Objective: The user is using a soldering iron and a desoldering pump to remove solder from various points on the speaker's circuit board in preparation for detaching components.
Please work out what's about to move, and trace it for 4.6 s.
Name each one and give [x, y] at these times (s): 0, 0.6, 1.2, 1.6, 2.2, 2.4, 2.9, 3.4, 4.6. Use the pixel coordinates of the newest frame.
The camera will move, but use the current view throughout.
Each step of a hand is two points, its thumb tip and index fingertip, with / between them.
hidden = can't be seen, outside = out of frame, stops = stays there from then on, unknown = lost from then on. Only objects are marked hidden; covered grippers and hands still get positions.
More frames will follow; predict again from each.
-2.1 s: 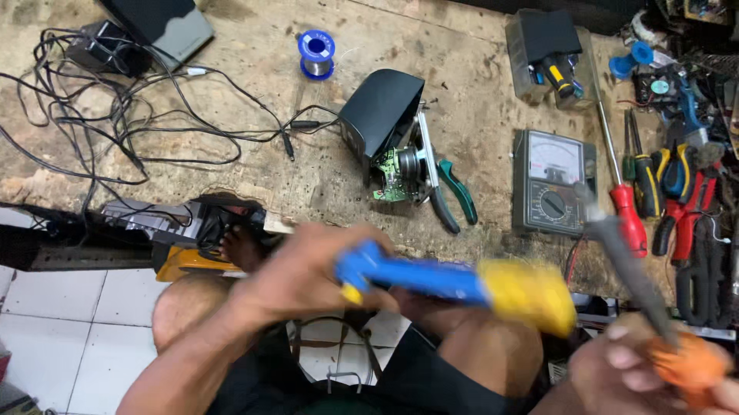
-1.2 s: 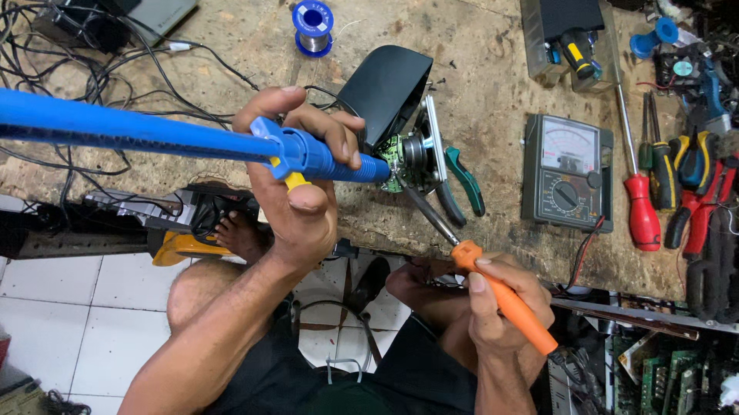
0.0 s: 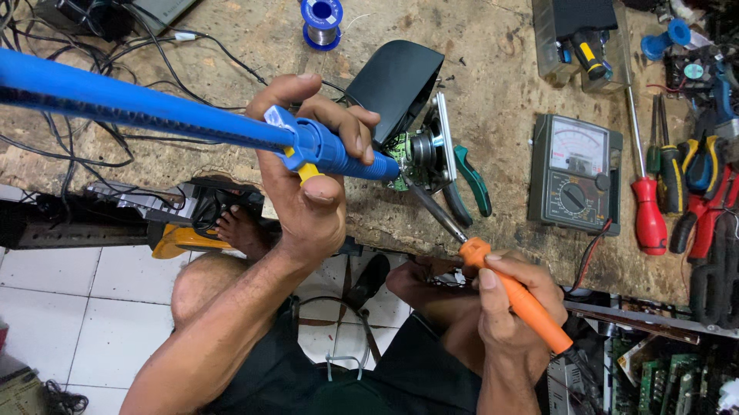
blue desoldering pump with yellow plunger: [289, 141] [288, 137] [302, 137] [318, 124] [253, 126] [257, 140] [382, 135] [398, 138] [401, 141]
orange-handled soldering iron: [479, 255] [484, 251] [486, 250] [488, 251] [588, 268] [516, 194] [511, 149] [519, 164] [517, 155]
green-handled pliers: [466, 181] [466, 181] [466, 181] [466, 181] [466, 181] [466, 181] [461, 165] [463, 174] [464, 161]
left hand: [318, 190]/[313, 89] [319, 185]/[310, 85] [330, 185]/[323, 86] [368, 154]/[355, 86] [253, 170]/[285, 75] [280, 175]/[306, 106] [415, 176]/[398, 111] [434, 170]/[418, 114] [435, 172]/[415, 113]
right hand: [489, 272]/[494, 259] [499, 266]/[504, 256] [498, 266]/[504, 254] [500, 266]/[506, 256] [572, 323]/[592, 305] [444, 244]/[490, 205] [462, 188]/[492, 149] [453, 199]/[494, 163] [429, 197]/[494, 157]

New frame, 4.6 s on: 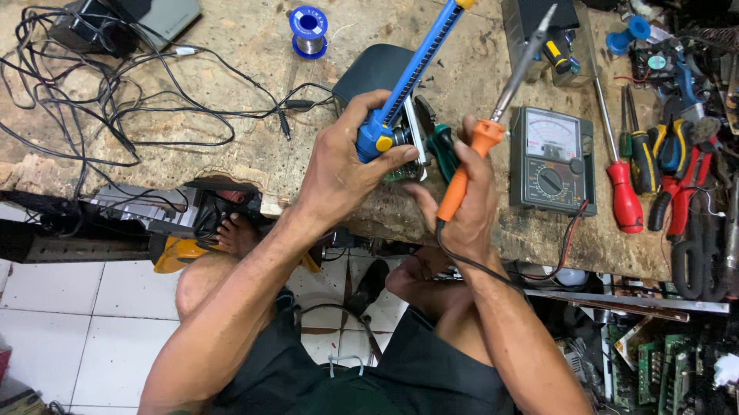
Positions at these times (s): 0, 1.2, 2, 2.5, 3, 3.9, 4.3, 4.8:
blue desoldering pump with yellow plunger: [381, 129] [350, 123] [340, 131] [342, 188] [421, 331] [419, 317] [220, 84] [258, 116]
orange-handled soldering iron: [486, 136] [500, 132] [494, 133] [545, 150] [613, 337] [607, 339] [509, 249] [479, 232]
black speaker housing: [372, 76] [388, 88] [381, 91] stops
green-handled pliers: [441, 148] [449, 168] [446, 156] [449, 163] stops
left hand: [413, 155]/[392, 104] [372, 141]/[349, 100] [364, 150]/[343, 106] [370, 228]/[361, 180] [425, 323]/[447, 297] [420, 320]/[420, 302] [217, 119]/[257, 53] [269, 143]/[281, 85]
right hand: [411, 181]/[466, 140] [433, 169]/[473, 138] [428, 173]/[470, 141] [477, 189]/[529, 162] [623, 392]/[571, 364] [591, 377]/[565, 322] [523, 264]/[530, 252] [490, 243]/[495, 233]

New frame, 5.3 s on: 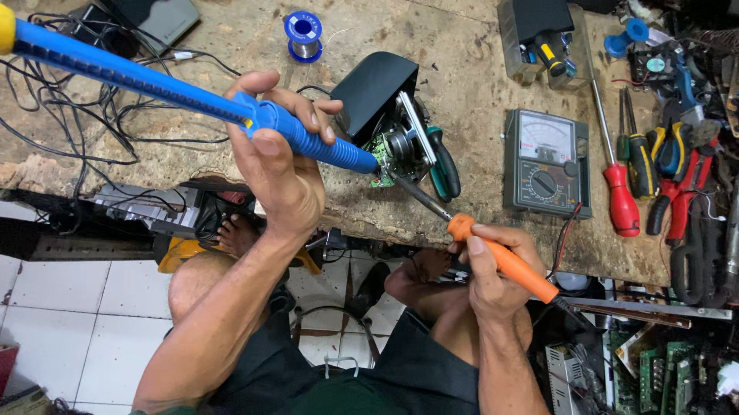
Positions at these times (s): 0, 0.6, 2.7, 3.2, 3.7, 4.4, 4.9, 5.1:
blue desoldering pump with yellow plunger: [248, 115] [259, 113] [417, 299] [398, 264] [363, 314] [223, 123] [266, 137] [265, 136]
orange-handled soldering iron: [464, 229] [463, 228] [600, 324] [719, 355] [490, 329] [469, 255] [455, 236] [453, 235]
left hand: [261, 136]/[273, 86] [272, 135]/[282, 86] [403, 291]/[419, 281] [408, 293]/[414, 249] [462, 335]/[471, 303] [233, 155]/[245, 88] [296, 170]/[276, 97] [291, 167]/[272, 96]
right hand: [474, 239]/[481, 231] [473, 238]/[478, 231] [610, 320]/[590, 313] [686, 338]/[678, 339] [536, 364]/[525, 349] [483, 272]/[485, 261] [465, 253]/[469, 244] [461, 250]/[465, 243]

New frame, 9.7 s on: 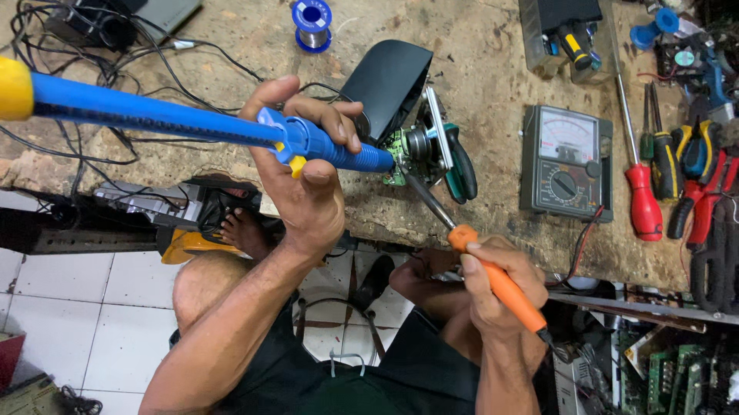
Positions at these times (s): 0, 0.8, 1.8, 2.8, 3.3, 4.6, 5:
blue desoldering pump with yellow plunger: [279, 136] [283, 139] [282, 140] [281, 136] [284, 134] [243, 147] [422, 323]
orange-handled soldering iron: [465, 240] [470, 241] [471, 240] [471, 240] [471, 240] [655, 326] [593, 346]
left hand: [317, 173]/[293, 91] [319, 174]/[297, 92] [316, 177]/[292, 92] [314, 172]/[293, 91] [317, 170]/[296, 88] [305, 215]/[306, 130] [433, 310]/[452, 289]
right hand: [470, 260]/[475, 250] [474, 258]/[479, 250] [479, 258]/[484, 248] [476, 259]/[481, 248] [477, 259]/[482, 247] outside/[680, 349] [571, 414]/[572, 368]

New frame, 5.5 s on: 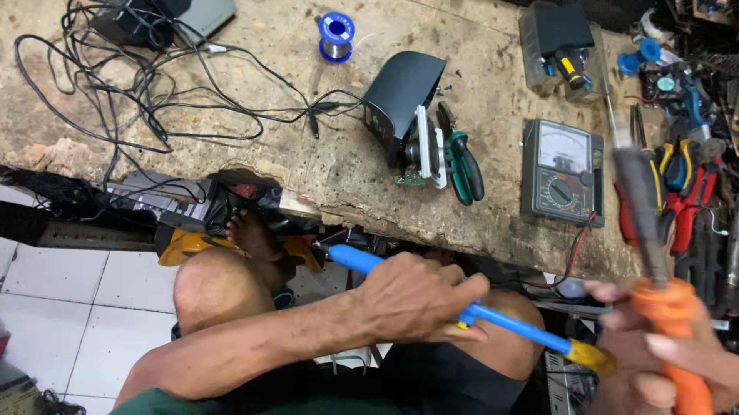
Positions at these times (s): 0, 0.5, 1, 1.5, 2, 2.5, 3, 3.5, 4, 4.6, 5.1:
blue desoldering pump with yellow plunger: [456, 305] [427, 219] [249, 101] [271, 95] [317, 121] [330, 156] [348, 149] [305, 118] [215, 79] [239, 104] [236, 109]
ribbed blue pump barrel: hidden hidden hidden hidden hidden hidden hidden [375, 230] [434, 255] [394, 233] [384, 211]
orange-handled soldering iron: [664, 302] [709, 199] outside outside hidden hidden hidden hidden hidden hidden hidden
left hand: [475, 325]/[459, 291] [449, 251]/[434, 205] [217, 101]/[278, 71] [231, 85]/[291, 68] [276, 112]/[342, 103] [308, 136]/[354, 132] [360, 113]/[360, 142] [323, 97]/[331, 119] [205, 42]/[231, 65] [229, 63]/[262, 82] [237, 80]/[265, 111]
right hand: [658, 384]/[630, 338] [679, 253]/[694, 225] outside outside [426, 218]/[429, 164] [382, 239]/[357, 248] [377, 243]/[379, 250] [373, 278]/[396, 275] [450, 288]/[450, 256] [413, 272]/[419, 230] [392, 254]/[394, 225]

